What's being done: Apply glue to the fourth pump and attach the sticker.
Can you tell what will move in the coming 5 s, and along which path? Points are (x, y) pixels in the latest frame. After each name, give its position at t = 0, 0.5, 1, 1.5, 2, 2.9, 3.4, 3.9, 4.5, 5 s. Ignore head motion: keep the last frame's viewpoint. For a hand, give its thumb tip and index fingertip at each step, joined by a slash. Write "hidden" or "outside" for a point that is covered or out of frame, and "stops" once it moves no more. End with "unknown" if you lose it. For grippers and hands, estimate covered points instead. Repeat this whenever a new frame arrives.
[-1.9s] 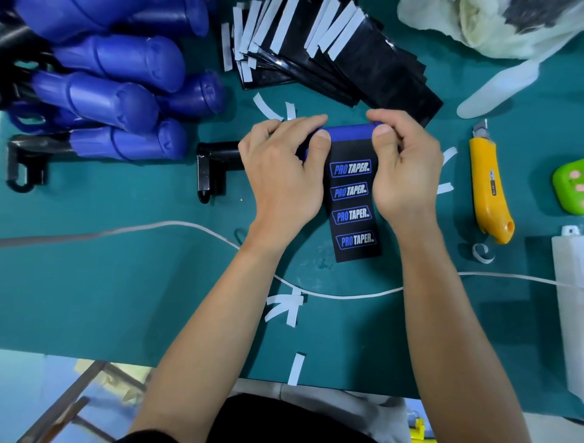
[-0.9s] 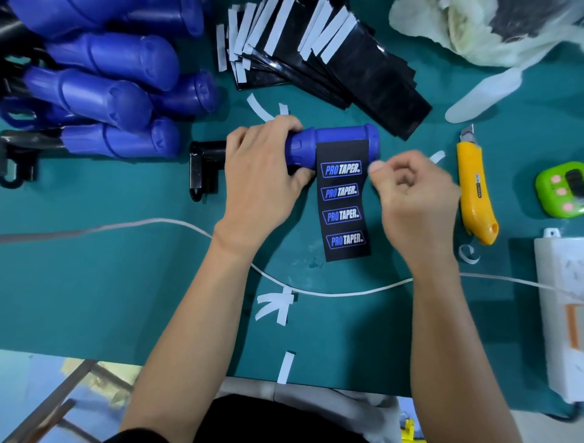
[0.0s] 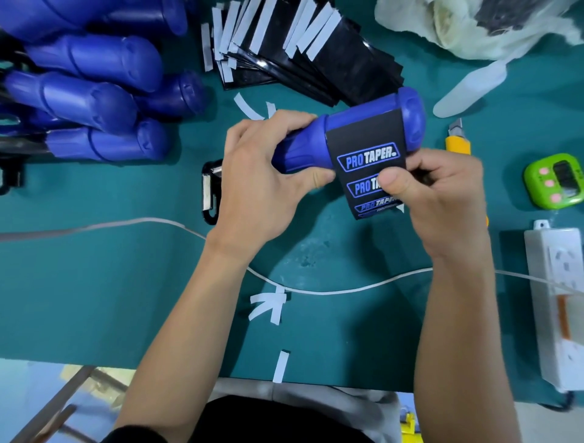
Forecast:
blue and black hand pump: (308, 148) (325, 162) (384, 188) (367, 187) (352, 165) (362, 178) (367, 177) (367, 177) (369, 179) (363, 180)
black ProTaper sticker: (369, 164) (388, 146) (424, 122) (363, 130) (333, 102) (311, 166) (304, 171) (304, 177) (304, 178) (310, 178)
left hand: (332, 175)/(312, 126) (350, 182)/(338, 150) (379, 165)/(400, 204) (358, 193)/(360, 144) (343, 170)/(331, 142) (319, 204)/(294, 160) (317, 199)/(297, 150) (317, 190)/(299, 157) (316, 193)/(304, 157) (307, 198)/(306, 162)
right hand: (379, 165)/(382, 169) (403, 151)/(409, 151) (436, 72)/(416, 55) (346, 57)/(351, 54) (347, 217)/(349, 178) (392, 193)/(374, 151) (319, 193)/(324, 196) (318, 184)/(323, 189) (317, 176)/(321, 184) (309, 177)/(336, 165)

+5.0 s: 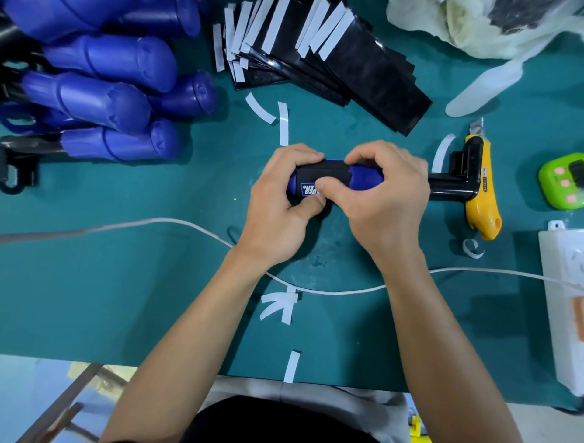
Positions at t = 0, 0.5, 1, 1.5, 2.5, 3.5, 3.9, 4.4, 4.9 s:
left hand: (318, 199)/(318, 162) (313, 185)/(320, 164) (315, 182)/(319, 166) (312, 179)/(320, 171) (298, 165)/(312, 143) (321, 213)/(329, 168) (318, 211)/(327, 164) (322, 200)/(313, 149) (323, 200)/(316, 155)
right hand: (322, 177)/(348, 165) (343, 176)/(354, 170) (351, 178)/(353, 180) (352, 178)/(353, 181) (350, 181)/(338, 161) (338, 186)/(341, 163) (343, 208)/(345, 162) (346, 194)/(351, 157) (522, 100)/(535, 74)

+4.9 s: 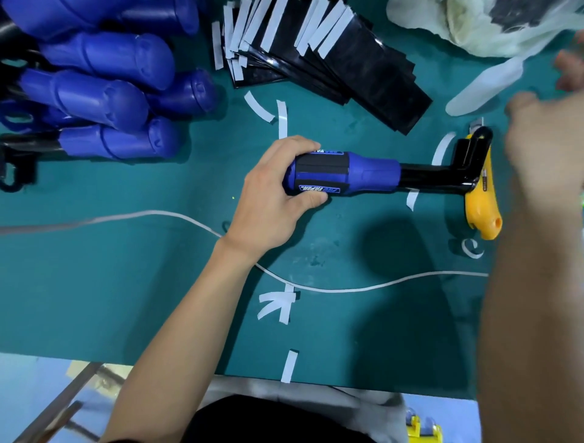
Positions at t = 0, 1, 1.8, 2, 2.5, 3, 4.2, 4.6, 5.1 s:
translucent white glue bottle: (485, 88) (429, 138) (446, 150) (449, 151) (410, 164) (406, 163) stops
right hand: (524, 98)/(537, 73) (422, 157)/(437, 121) (410, 156)/(414, 151) (430, 158)/(428, 162) (368, 167)/(375, 156) (367, 165)/(365, 162) (363, 166)/(363, 165) (364, 163)/(363, 162) (364, 166)/(361, 171)

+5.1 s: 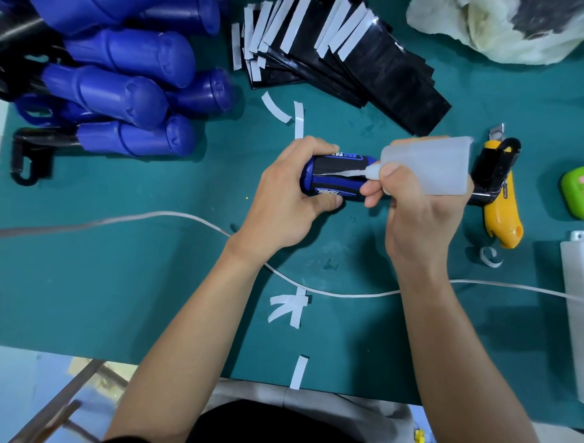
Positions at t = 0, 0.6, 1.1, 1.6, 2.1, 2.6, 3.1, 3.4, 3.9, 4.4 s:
translucent white glue bottle: (423, 166) (423, 166) (426, 166) (432, 166) (426, 168) (426, 168) (431, 170) (434, 171) (441, 172) (444, 172)
right hand: (383, 168)/(381, 173) (385, 167)/(383, 166) (388, 169)/(386, 166) (391, 167)/(387, 165) (385, 167)/(382, 169) (384, 169)/(383, 171) (389, 170)/(387, 170) (392, 169)/(390, 166) (399, 169)/(394, 171) (401, 170)/(402, 168)

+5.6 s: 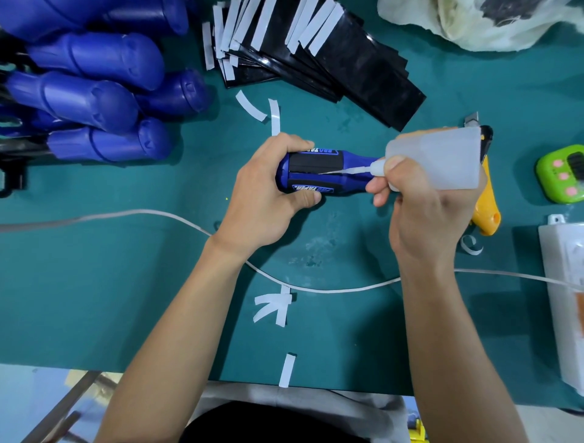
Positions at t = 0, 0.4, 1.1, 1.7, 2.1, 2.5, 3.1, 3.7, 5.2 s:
translucent white glue bottle: (432, 160) (438, 158) (449, 157) (448, 157) (447, 158) (453, 156) (459, 156) (482, 152) hidden
right hand: (389, 159)/(388, 161) (399, 156)/(397, 163) (407, 157)/(408, 165) (405, 157)/(406, 164) (405, 158)/(406, 164) (408, 160)/(405, 168) (415, 158)/(414, 165) (435, 157)/(432, 160) unknown

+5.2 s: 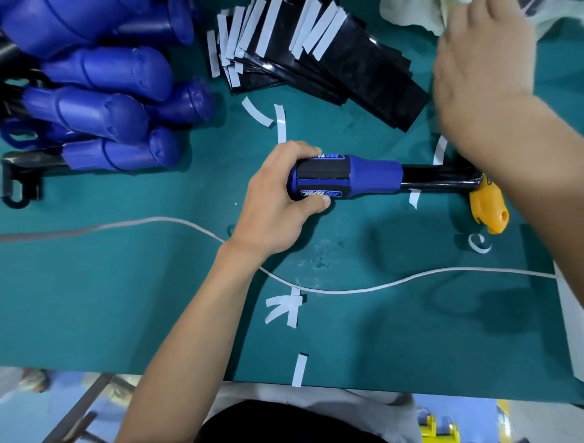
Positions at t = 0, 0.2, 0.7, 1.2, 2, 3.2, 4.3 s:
left hand: (324, 201)/(318, 160) (326, 202)/(318, 159) (326, 200)/(315, 158) (321, 194)/(316, 156) (316, 186)/(310, 156) (323, 194)/(318, 166) (321, 196)/(316, 163)

